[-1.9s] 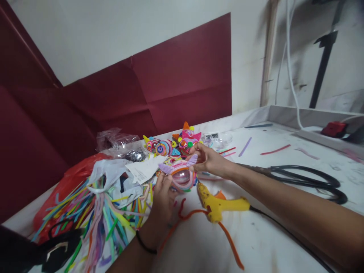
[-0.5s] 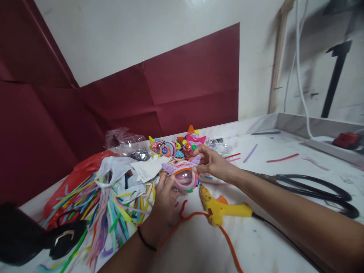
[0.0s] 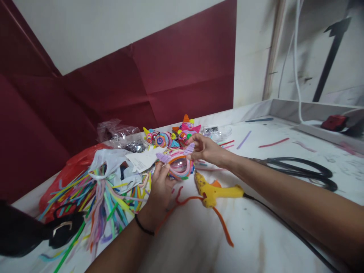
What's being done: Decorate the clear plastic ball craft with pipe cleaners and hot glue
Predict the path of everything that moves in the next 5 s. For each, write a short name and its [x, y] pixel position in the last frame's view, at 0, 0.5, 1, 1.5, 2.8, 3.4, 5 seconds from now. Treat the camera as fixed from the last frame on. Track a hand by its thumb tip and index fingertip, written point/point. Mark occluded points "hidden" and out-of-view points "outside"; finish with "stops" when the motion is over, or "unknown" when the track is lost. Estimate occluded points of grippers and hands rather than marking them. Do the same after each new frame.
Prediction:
clear ball craft with purple ears: [179, 165] [176, 163] [174, 161] [173, 161] [174, 165] [174, 164] [179, 168]
left hand: [172, 163]/[170, 159] [170, 162]/[168, 158] [169, 162]/[168, 157] [168, 162]/[166, 157] [171, 162]/[168, 160] [170, 162]/[172, 161] [189, 178]/[178, 164]
right hand: [185, 160]/[190, 144] [185, 161]/[189, 143] [184, 160]/[190, 143] [184, 160]/[189, 143] [183, 163]/[191, 147] [182, 158]/[191, 148] [192, 172]/[186, 153]

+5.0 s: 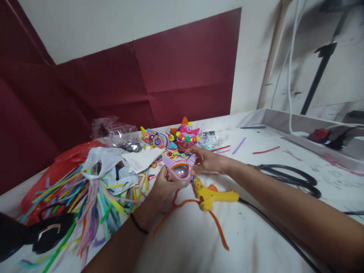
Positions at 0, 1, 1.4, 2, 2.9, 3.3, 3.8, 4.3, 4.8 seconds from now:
clear ball craft with purple ears: [180, 171] [180, 178] [174, 175] [174, 175] [176, 173] stops
left hand: [188, 182]/[177, 167] [182, 178]/[172, 169] [178, 171]/[167, 160] [174, 169]/[166, 160] [170, 165]/[163, 159] [154, 162]/[149, 160] [149, 153]/[148, 151] [165, 222]/[164, 216] [154, 216]/[156, 224]
right hand: [191, 176]/[185, 156] [200, 161]/[196, 142] [199, 159]/[196, 142] [199, 158]/[197, 143] [201, 161]/[197, 145] [201, 159]/[198, 147] [205, 155]/[201, 145] [208, 155]/[202, 145] [209, 158]/[202, 148]

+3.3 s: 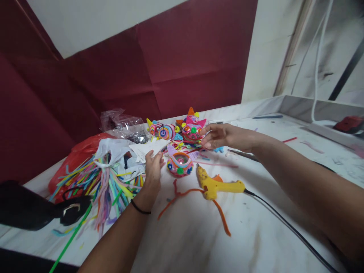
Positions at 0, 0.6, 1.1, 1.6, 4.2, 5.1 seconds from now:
long orange pipe cleaner: [200, 190] [200, 190] [200, 190] [199, 192] [226, 152] [226, 152]
left hand: [159, 152]/[154, 150] [152, 142]/[151, 141] [169, 207]/[168, 202] [159, 201]/[161, 208] [103, 192]/[111, 187] [111, 199]/[106, 188]
right hand: [205, 149]/[202, 137] [209, 145]/[205, 135] [213, 144]/[206, 135] [213, 148]/[206, 138] unknown

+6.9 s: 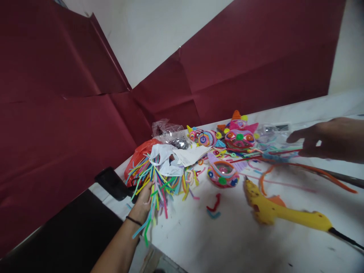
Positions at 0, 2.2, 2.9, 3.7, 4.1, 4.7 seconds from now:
long green pipe cleaners: hidden [156, 214] [140, 215] [144, 204] [145, 200] [231, 143]
bundle of colorful pipe cleaners in white bag: [156, 171] [166, 171] stops
left hand: [158, 182]/[162, 179] [178, 172]/[177, 176] [178, 177]/[177, 180] unknown
right hand: [294, 150]/[286, 150] [289, 138]/[281, 143] [287, 154]/[279, 162] [287, 151]/[271, 150] [292, 147]/[270, 143] [270, 153]/[254, 148]

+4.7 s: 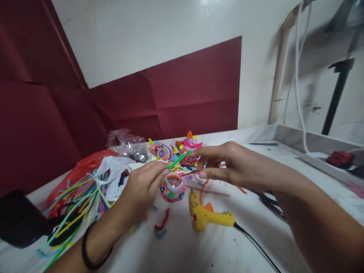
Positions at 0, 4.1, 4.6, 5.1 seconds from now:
long green pipe cleaners: [175, 162] [206, 172] stops
right hand: [198, 172]/[190, 167] [217, 164]/[217, 164] unknown

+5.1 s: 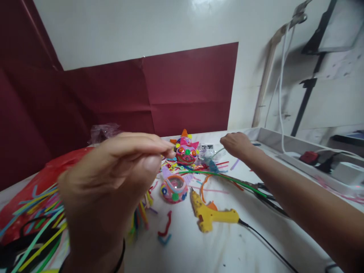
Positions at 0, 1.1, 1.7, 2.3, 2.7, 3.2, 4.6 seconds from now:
light blue pipe cleaner: [216, 154] [195, 160] [189, 162] hidden hidden hidden hidden
right hand: [226, 143]/[223, 148] [214, 161]/[211, 167] [199, 162]/[198, 163] [182, 161]/[187, 146] [179, 162]/[186, 147] [185, 160]/[181, 148] [200, 151]/[200, 151]

